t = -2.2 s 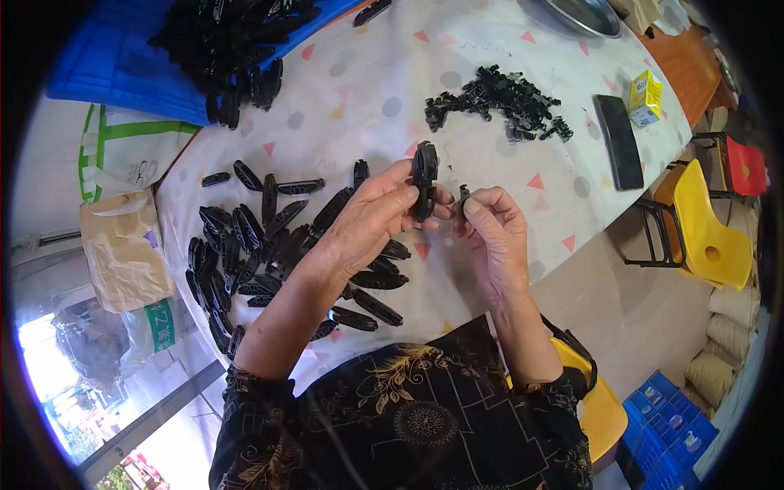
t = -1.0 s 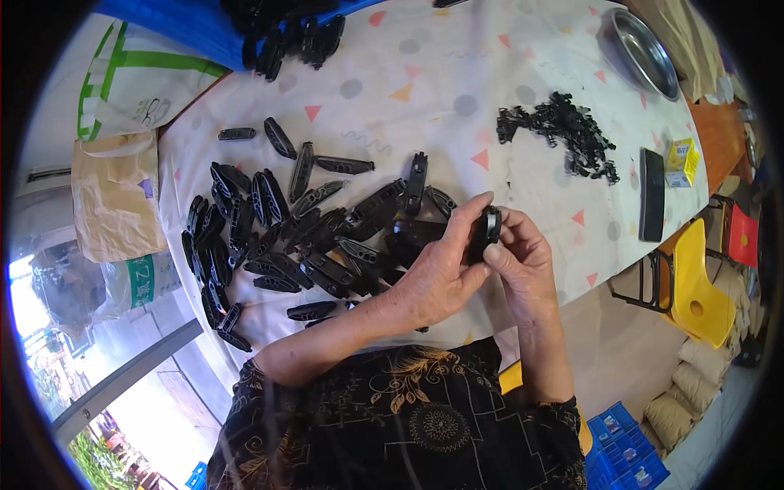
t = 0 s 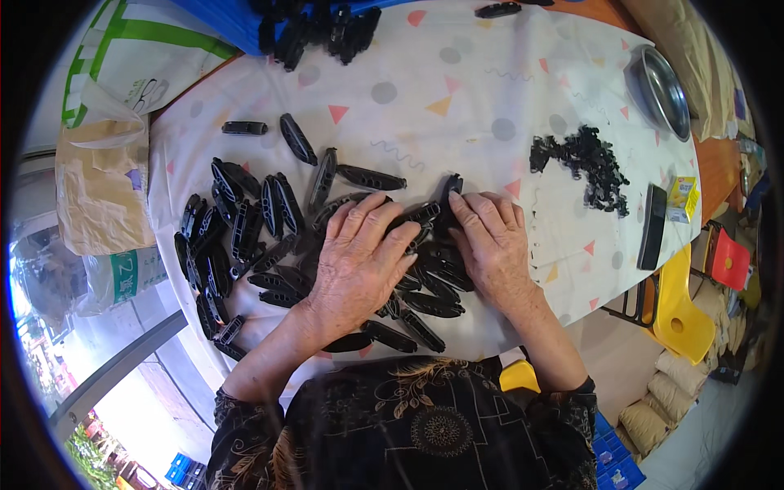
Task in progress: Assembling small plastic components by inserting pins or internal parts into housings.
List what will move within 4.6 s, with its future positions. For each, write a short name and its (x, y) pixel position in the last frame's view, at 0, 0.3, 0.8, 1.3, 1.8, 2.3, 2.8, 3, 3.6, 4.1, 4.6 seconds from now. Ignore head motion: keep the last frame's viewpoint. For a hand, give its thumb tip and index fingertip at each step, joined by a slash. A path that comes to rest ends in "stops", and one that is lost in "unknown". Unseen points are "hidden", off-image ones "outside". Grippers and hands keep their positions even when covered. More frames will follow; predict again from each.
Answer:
black oval plastic housing: hidden hidden hidden hidden (475, 167) (474, 202) (489, 210) (487, 207) (457, 215) (470, 226) (480, 238)
pile of black plastic housings: (337, 257) (322, 265) (309, 264) (300, 261) stops
small black plastic insert: hidden hidden hidden hidden hidden hidden (516, 223) (507, 222) (508, 223) (508, 223) (515, 246)
left hand: (409, 261)/(414, 229) (402, 262)/(398, 230) (345, 74)/(342, 52) (379, 45)/(379, 36) (478, 173)/(473, 160) (477, 211)/(473, 193) (492, 215)/(492, 199) (487, 213)/(489, 198) (456, 222)/(457, 207) (469, 235)/(471, 218) (481, 246)/(485, 230)
right hand: (465, 234)/(458, 199) (448, 233)/(447, 201) (361, 240)/(358, 212) (541, 165)/(550, 166) (533, 187)/(536, 179) (526, 183)/(533, 177) (533, 214)/(531, 212) (528, 216)/(530, 214) (497, 229)/(510, 216) (510, 234)/(520, 220) (522, 254)/(520, 244)

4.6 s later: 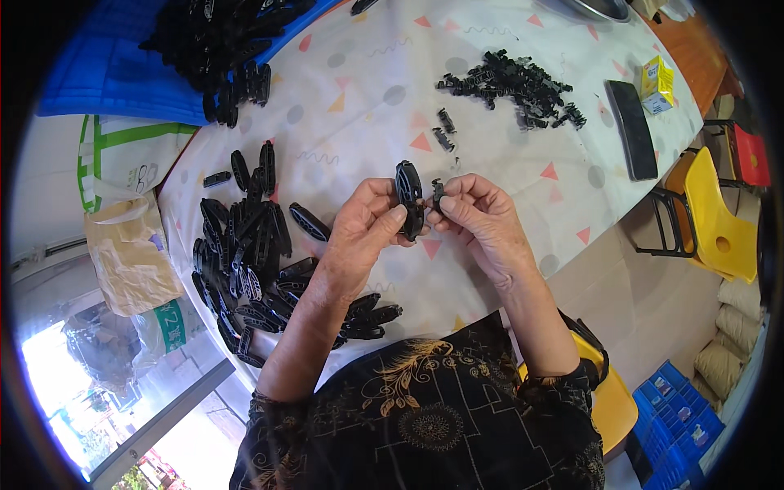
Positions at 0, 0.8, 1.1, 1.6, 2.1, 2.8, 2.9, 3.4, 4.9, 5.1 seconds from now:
black oval plastic housing: (409, 200) (409, 199) (409, 197) (404, 195) (394, 186) (330, 209) stops
small black plastic insert: (439, 194) (419, 204) hidden hidden hidden hidden hidden hidden hidden hidden
small black plastic insert: (442, 140) (442, 140) (442, 140) (442, 140) (442, 140) (440, 147) (435, 147) (449, 170) hidden hidden
left hand: (400, 205)/(406, 190) (400, 207)/(408, 188) (399, 203)/(407, 186) (401, 211)/(400, 186) (399, 218)/(385, 157) (305, 119)/(298, 102) (276, 94)/(265, 85) (275, 116)/(276, 98) (418, 218)/(407, 160) (413, 215)/(401, 148)
right hand: (447, 199)/(446, 191) (425, 204)/(427, 210) (423, 203)/(425, 207) (412, 205)/(417, 204) (386, 201)/(386, 176) (460, 157)/(458, 150) (453, 156)/(454, 151) (455, 175)/(456, 176) (425, 201)/(420, 167) (410, 201)/(408, 167)

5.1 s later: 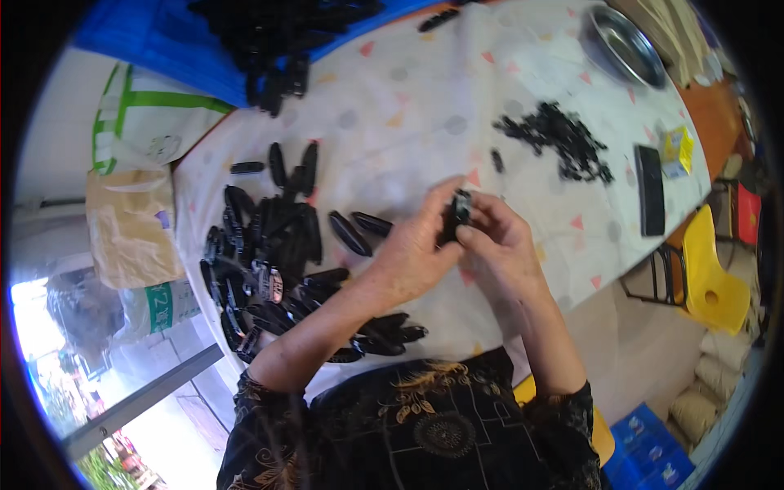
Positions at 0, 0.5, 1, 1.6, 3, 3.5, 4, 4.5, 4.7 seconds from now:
black oval plastic housing: (456, 217) (457, 227) (355, 150) stops
black oval plastic housing: hidden hidden hidden hidden (465, 211) (465, 216) (450, 218) (412, 302) (385, 270)
small black plastic insert: (497, 160) (497, 160) (500, 163) (500, 207) hidden hidden hidden hidden hidden
left hand: (459, 245)/(459, 180) (444, 246)/(461, 200) (306, 76)/(290, 67) (325, 106)/(330, 93) (475, 243)/(466, 188) (468, 246)/(464, 191) (439, 243)/(447, 183) (374, 312)/(422, 274) (342, 214)/(367, 176)
right hand: (462, 233)/(462, 200) (466, 235)/(467, 211) (506, 179)/(517, 168) (507, 219)/(511, 217) (487, 235)/(491, 237) (474, 230)/(478, 208) (442, 230)/(446, 208) (518, 150)/(517, 134) (524, 144)/(525, 130)

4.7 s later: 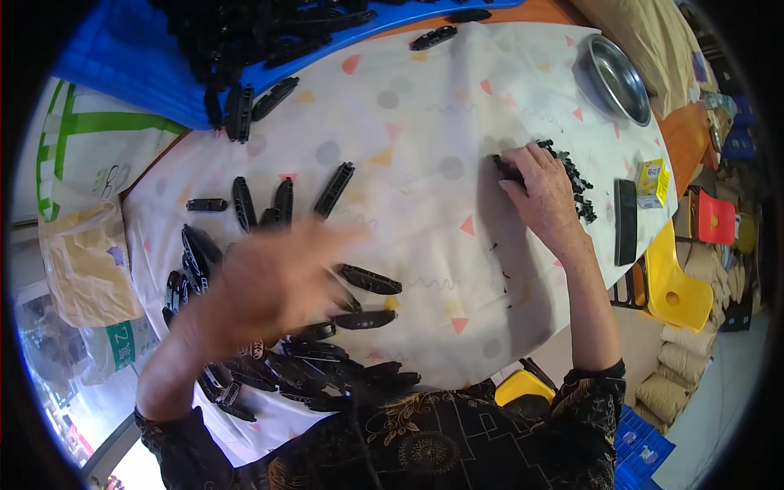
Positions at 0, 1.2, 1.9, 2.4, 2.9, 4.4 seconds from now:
black oval plastic housing: hidden (448, 225) (459, 254) (447, 272) (437, 238) (421, 220)
small black plastic insert: (505, 167) (488, 261) (473, 276) hidden hidden hidden
left hand: (327, 278)/(353, 234) (460, 263)/(446, 213) (449, 282)/(453, 222) (453, 293)/(449, 240) (432, 265)/(429, 221) (416, 252)/(410, 194)
right hand: (509, 181)/(512, 167) (492, 268)/(496, 262) (483, 283)/(487, 275) (473, 283)/(473, 278) (437, 261)/(451, 217) (435, 233)/(438, 235)

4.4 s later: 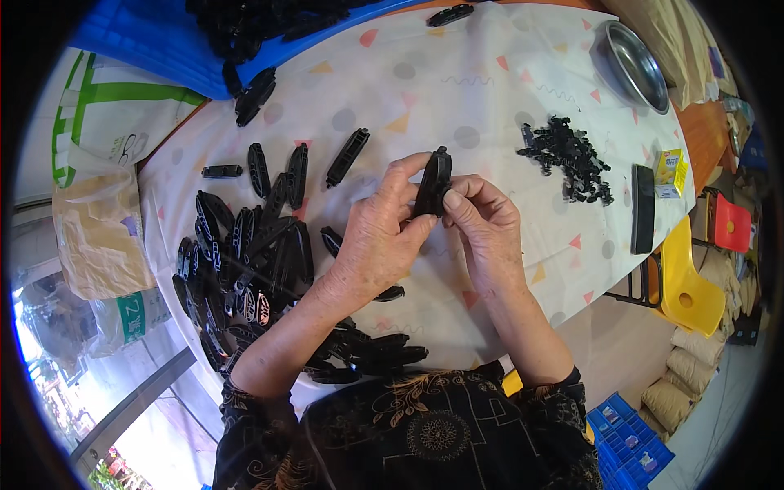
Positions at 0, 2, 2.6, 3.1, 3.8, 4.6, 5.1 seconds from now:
black oval plastic housing: hidden (374, 130) (474, 209) (458, 208) (436, 185) (412, 161) (412, 161)
black oval plastic housing: hidden (262, 82) (262, 82) (262, 82) (262, 82) (273, 78) (497, 176)
small black plastic insert: hidden (505, 213) (491, 227) hidden hidden hidden hidden
small black plastic insert: hidden hidden hidden hidden hidden (537, 210) (522, 227)
left hand: (428, 217)/(424, 158) (349, 147)/(350, 133) (461, 229)/(467, 185) (453, 238)/(449, 180) (354, 217)/(371, 175) (267, 91)/(263, 77) (485, 186)/(486, 167)
right hand: (447, 197)/(450, 199) (512, 217)/(513, 213) (499, 229)/(500, 231) (464, 224)/(466, 195) (537, 171)/(538, 151) (550, 211)/(547, 197) (533, 229)/(530, 223)

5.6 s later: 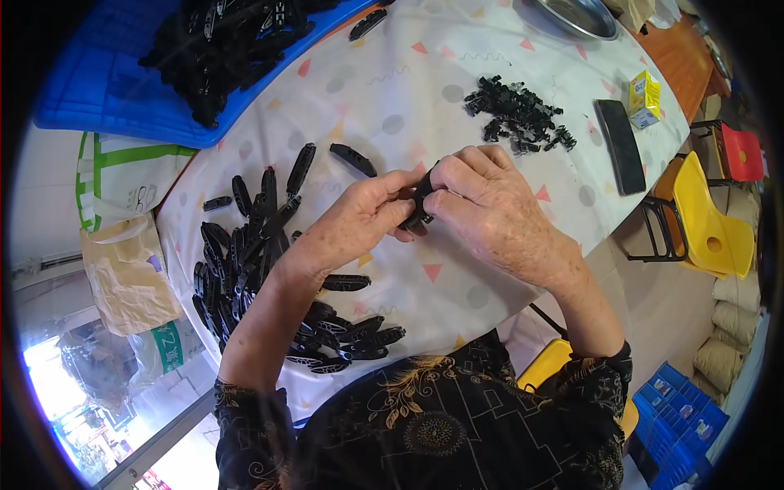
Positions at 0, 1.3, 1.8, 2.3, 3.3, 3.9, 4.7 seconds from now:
black oval plastic housing: (420, 200) (386, 171) (384, 173) (389, 183) hidden hidden hidden
handful of black plastic housings: hidden hidden hidden hidden (247, 79) (351, 65) (363, 68)
left hand: (414, 203)/(432, 179) (391, 203)/(392, 163) (388, 211)/(381, 155) (404, 212)/(392, 150) (262, 83)/(246, 68) (391, 110)/(378, 75) (324, 169)/(334, 142)
right hand: (452, 216)/(446, 205) (398, 191)/(404, 184) (395, 185)/(400, 188) (395, 195)/(399, 173) (525, 154)/(526, 122) (499, 155)/(495, 135) (510, 153)/(505, 145)

